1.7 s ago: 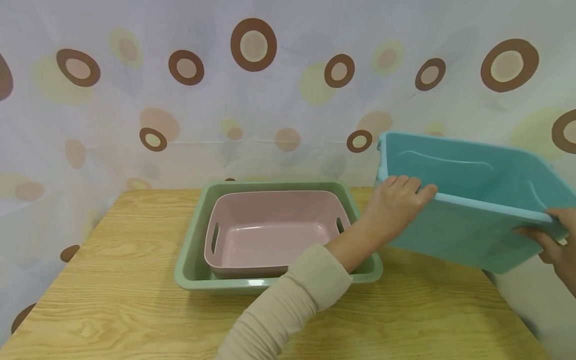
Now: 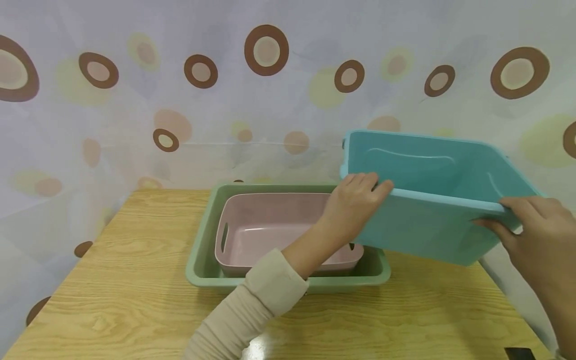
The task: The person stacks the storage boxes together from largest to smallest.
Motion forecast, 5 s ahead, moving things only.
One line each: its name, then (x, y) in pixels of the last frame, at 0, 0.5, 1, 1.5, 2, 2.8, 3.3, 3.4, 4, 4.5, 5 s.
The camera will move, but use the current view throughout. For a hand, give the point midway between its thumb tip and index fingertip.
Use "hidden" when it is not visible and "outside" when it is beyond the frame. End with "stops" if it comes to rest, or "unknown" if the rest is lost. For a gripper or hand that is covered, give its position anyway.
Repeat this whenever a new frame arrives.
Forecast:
blue plastic storage box: (434, 193) (414, 193) (395, 190) (376, 189) (356, 190) (325, 189) (310, 189) (308, 189) (294, 193) (292, 198) (292, 202)
left hand: (384, 187) (367, 186) (348, 187) (329, 188) (309, 189) (283, 193) (274, 197) (272, 198) (260, 202) (257, 207) (257, 212)
right hand: (492, 210) (471, 209) (449, 207) (429, 203) (406, 203) (377, 199) (363, 199) (360, 199) (347, 201) (342, 206) (342, 211)

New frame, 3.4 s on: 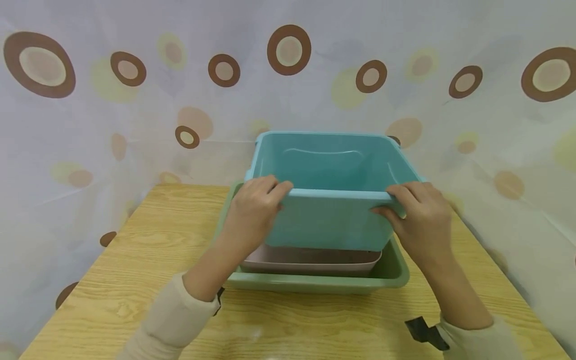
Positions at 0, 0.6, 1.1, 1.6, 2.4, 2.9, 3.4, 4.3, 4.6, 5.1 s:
blue plastic storage box: (330, 189) (316, 192) (313, 197) (313, 201) (314, 207) (311, 210) (310, 212) (308, 218) stops
left hand: (293, 196) (282, 200) (278, 205) (278, 210) (279, 216) (278, 220) (277, 225) (274, 231) stops
right hand: (384, 201) (370, 202) (365, 206) (364, 212) (362, 220) (359, 224) (356, 229) (351, 236) stops

